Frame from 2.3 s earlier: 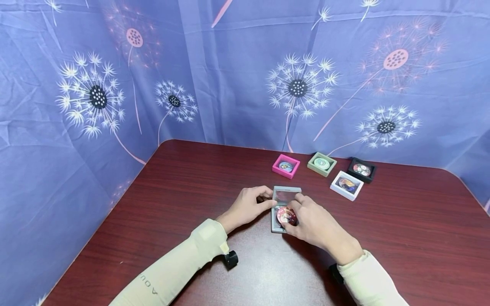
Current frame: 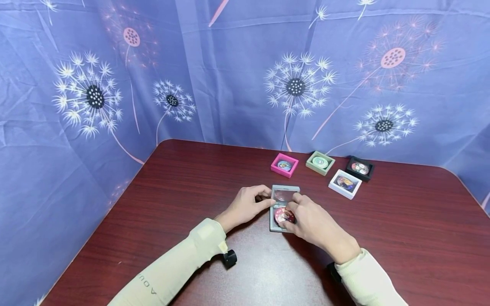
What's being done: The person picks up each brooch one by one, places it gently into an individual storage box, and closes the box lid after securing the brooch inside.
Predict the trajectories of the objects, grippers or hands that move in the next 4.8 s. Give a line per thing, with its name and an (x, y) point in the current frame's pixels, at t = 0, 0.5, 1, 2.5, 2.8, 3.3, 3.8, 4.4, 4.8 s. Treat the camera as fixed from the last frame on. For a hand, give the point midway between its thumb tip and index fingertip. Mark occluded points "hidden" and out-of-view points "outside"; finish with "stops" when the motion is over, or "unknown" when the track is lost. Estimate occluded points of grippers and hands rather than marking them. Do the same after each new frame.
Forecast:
left hand: (278, 199) (277, 199) (277, 200) (277, 216) stops
right hand: (287, 220) (287, 219) (299, 219) (296, 220) (294, 214) (297, 198) (298, 202) (296, 207) (296, 209)

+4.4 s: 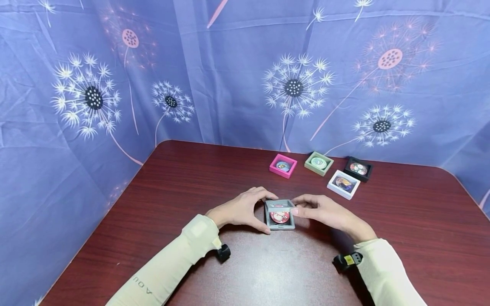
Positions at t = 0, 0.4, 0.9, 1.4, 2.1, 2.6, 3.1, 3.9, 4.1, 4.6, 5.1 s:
right hand: (295, 207) (294, 209) (293, 213) (294, 218) stops

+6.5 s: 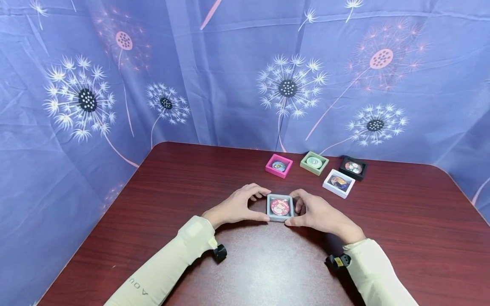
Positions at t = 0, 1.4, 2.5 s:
round red brooch: (280, 207) (299, 191) (302, 184)
gray hinged storage box: (280, 208) (299, 192) (301, 185)
left hand: (273, 206) (258, 187) (261, 186)
right hand: (290, 211) (309, 198) (311, 190)

